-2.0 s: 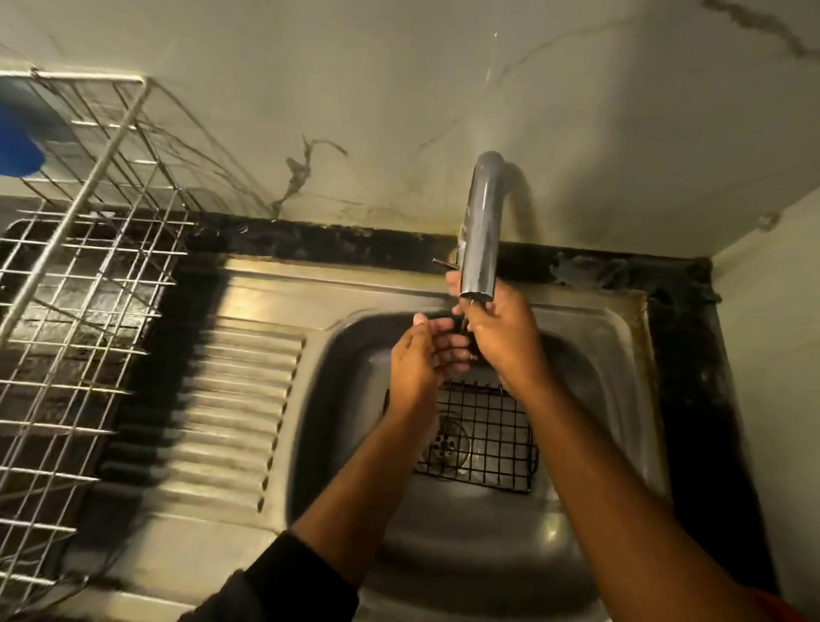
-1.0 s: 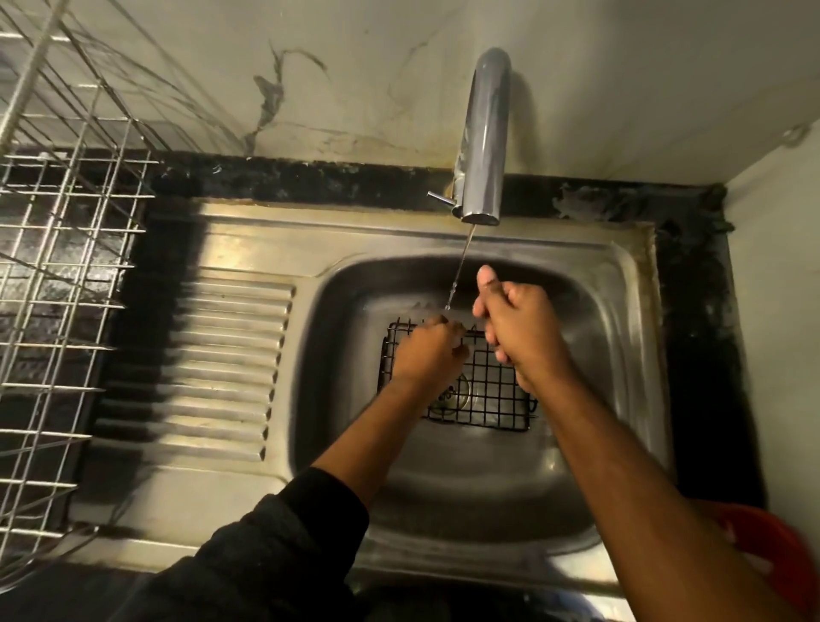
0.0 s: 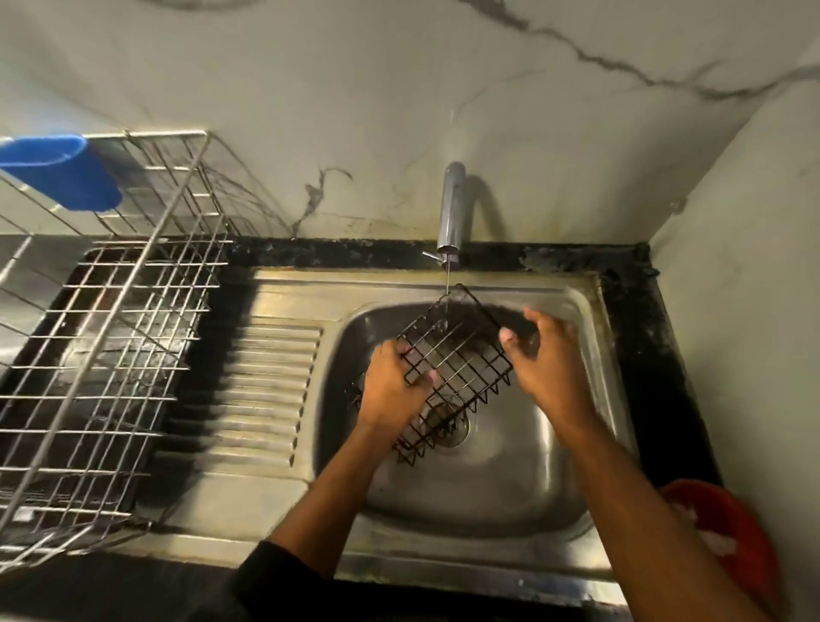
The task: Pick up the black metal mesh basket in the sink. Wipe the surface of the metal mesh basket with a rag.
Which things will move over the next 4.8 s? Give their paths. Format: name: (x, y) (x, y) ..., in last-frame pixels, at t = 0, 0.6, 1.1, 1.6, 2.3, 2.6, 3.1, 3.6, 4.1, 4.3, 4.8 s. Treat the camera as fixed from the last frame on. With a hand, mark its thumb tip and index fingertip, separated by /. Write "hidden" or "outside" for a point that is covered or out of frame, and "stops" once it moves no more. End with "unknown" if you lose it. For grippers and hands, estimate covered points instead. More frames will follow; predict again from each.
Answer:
black metal mesh basket: (438, 372) (454, 384) (451, 381) (441, 390) (459, 439) (531, 482) (587, 532) (535, 541) (325, 542) (245, 520) (134, 527)
pale green rag: (709, 536) (709, 536) (709, 536) (709, 536) (709, 536) (701, 534) (688, 530) (675, 473) (452, 438) (407, 426) (443, 400)
left hand: (438, 372)/(412, 348) (432, 392)/(427, 390) (378, 361)/(383, 366) (430, 298)/(428, 334) (451, 344)/(451, 389) (548, 381)/(524, 421) (603, 419)/(582, 453) (538, 414)/(495, 463) (350, 395)/(296, 463) (283, 400)/(222, 467) (177, 405)/(145, 482)
right hand: (501, 331)/(524, 314) (484, 356)/(502, 342) (473, 351)/(488, 341) (456, 384)/(459, 362) (543, 376)/(538, 379) (654, 453)/(646, 472) (718, 548)/(712, 522) (678, 490)/(680, 459) (462, 425)/(427, 396) (426, 401)/(404, 366) (459, 391)/(438, 359)

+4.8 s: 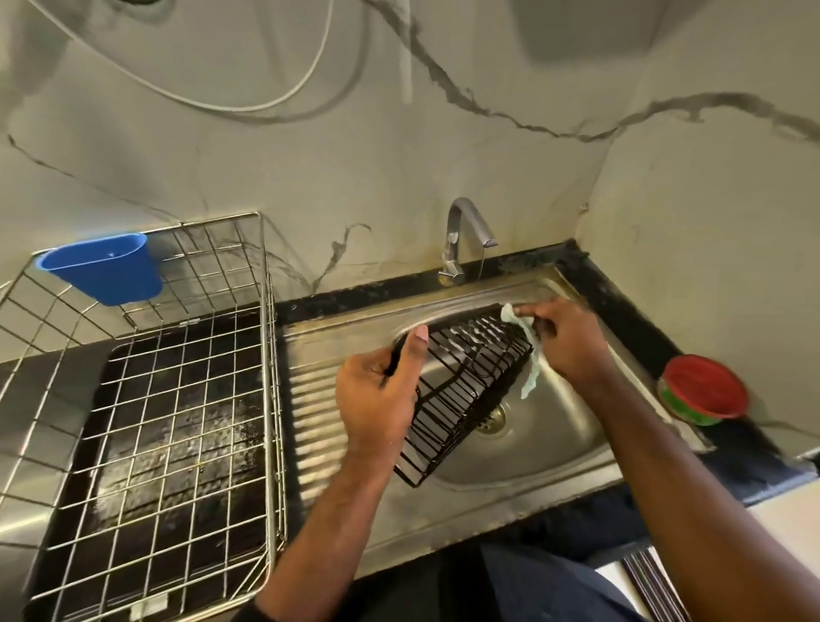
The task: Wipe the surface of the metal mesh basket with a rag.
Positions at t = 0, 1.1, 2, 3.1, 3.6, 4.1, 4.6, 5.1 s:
black metal mesh basket: (459, 387) (589, 344) (539, 345) (558, 346) (527, 352) stops
pale green rag: (527, 340) (590, 281) (574, 302) (565, 326) (539, 315) (549, 304) (588, 315) (564, 332)
left hand: (427, 331)/(419, 391) (534, 306)/(548, 354) (477, 312)/(483, 348) (541, 316)/(514, 299) (478, 331)/(508, 315) (461, 337)/(490, 312) (445, 334)/(474, 311) (436, 346)/(467, 320)
right hand: (541, 322)/(516, 309) (592, 288)/(584, 277) (567, 328)/(558, 302) (556, 324)/(546, 317) (546, 342)/(523, 313) (553, 320)/(535, 306) (589, 336)/(575, 317) (577, 363)/(560, 353)

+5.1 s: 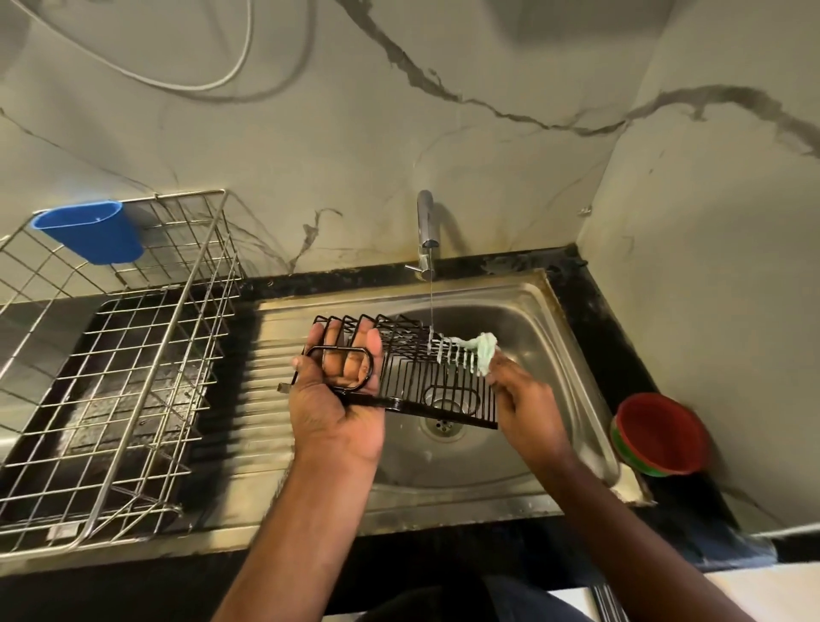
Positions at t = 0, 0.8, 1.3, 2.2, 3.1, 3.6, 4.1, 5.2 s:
black metal mesh basket: (400, 372) (392, 368) (434, 406) (424, 393) (454, 421) (458, 437) (460, 433) (440, 401)
pale green rag: (478, 350) (482, 365) (493, 332) (451, 386) (538, 389) (485, 358) (587, 446) (516, 356)
left hand: (308, 347)/(334, 326) (319, 351)/(351, 322) (397, 330)/(448, 351) (391, 316)/(416, 357) (411, 361)/(396, 419) (441, 364)/(417, 410) (412, 343)/(390, 400) (418, 335)/(401, 390)
right hand: (495, 384)/(480, 371) (467, 395)/(445, 329) (506, 307)/(521, 291) (466, 378)/(440, 370) (544, 326)/(538, 314) (499, 357)/(471, 355) (491, 358)/(499, 377) (531, 278)/(512, 303)

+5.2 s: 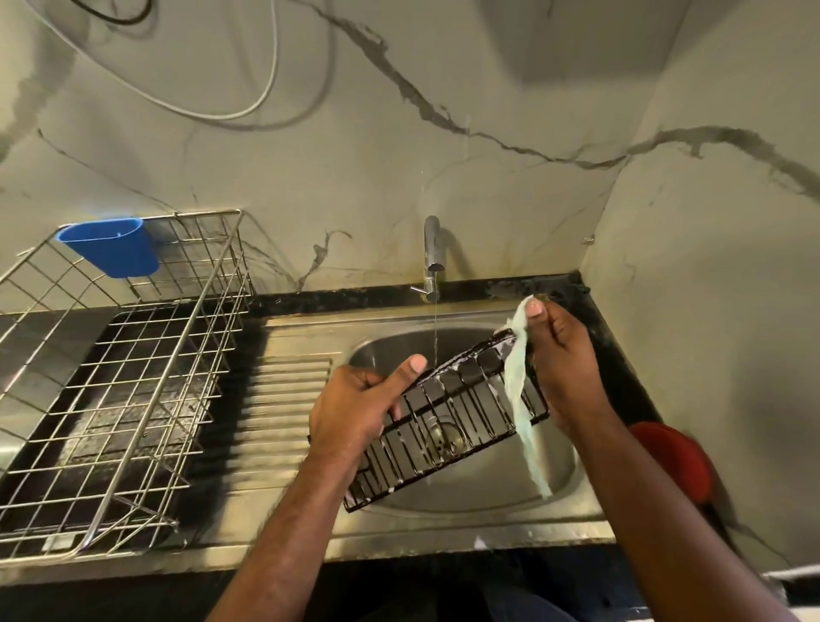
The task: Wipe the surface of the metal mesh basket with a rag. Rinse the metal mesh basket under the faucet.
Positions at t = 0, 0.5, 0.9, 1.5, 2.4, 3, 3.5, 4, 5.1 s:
black metal mesh basket: (442, 421) (434, 389) (483, 403) (558, 422) (490, 395) (435, 381) (425, 375) (428, 372) (426, 363)
pale green rag: (518, 378) (517, 327) (628, 385) (789, 400) (687, 407) (638, 410) hidden hidden hidden
left hand: (422, 354)/(403, 408) (421, 342)/(406, 375) (464, 355)/(459, 391) (544, 370)/(539, 397) (467, 356)/(466, 390) (418, 373)/(432, 385) (407, 378)/(422, 375) (410, 371)/(423, 369) (403, 357)/(420, 354)
right hand: (533, 303)/(514, 326) (582, 310)/(569, 319) (694, 372)/(690, 366) outside (610, 362)/(605, 352) (450, 287)/(437, 292) (425, 292)/(426, 290) (423, 288)/(417, 293) (432, 287)/(420, 296)

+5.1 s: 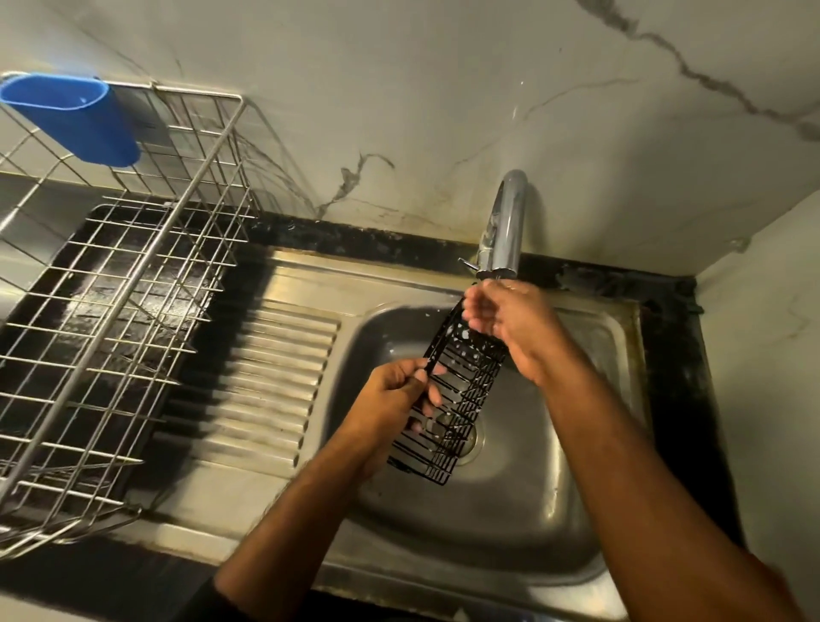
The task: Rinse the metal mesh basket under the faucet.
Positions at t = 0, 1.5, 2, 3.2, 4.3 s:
black metal mesh basket: (451, 389) (444, 417) (433, 394) (445, 386) (449, 373)
left hand: (423, 372)/(447, 374) (423, 377)/(439, 400) (409, 387)/(431, 393) (424, 358)/(436, 384) (425, 341)/(445, 355)
right hand: (487, 282)/(467, 293) (412, 346)/(408, 292) (490, 274)/(483, 272) (502, 304)/(484, 306) (495, 280)/(474, 292)

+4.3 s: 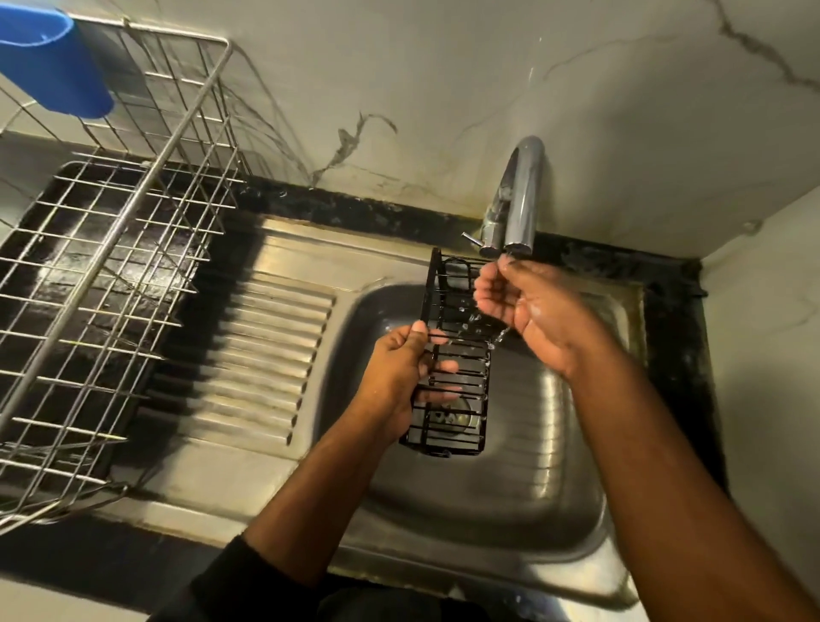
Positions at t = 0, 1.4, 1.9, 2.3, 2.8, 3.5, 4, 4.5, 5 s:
black metal mesh basket: (451, 355) (442, 372) (431, 402) (442, 410) (455, 397) (448, 390) (437, 388) (433, 389) (428, 388)
left hand: (427, 321)/(447, 337) (416, 331)/(439, 355) (408, 359)/(428, 382) (423, 369)/(438, 399) (448, 350)/(455, 378) (443, 340)/(441, 363) (427, 340)/(427, 361) (416, 334)/(422, 358) (405, 325)/(418, 350)
right hand: (504, 259)/(481, 271) (491, 260)/(494, 249) (501, 246)/(493, 239) (513, 268)/(495, 280) (534, 283)/(519, 289) (537, 291)/(519, 295) (526, 291)/(512, 282) (541, 263)/(501, 271) (527, 248)/(488, 263)

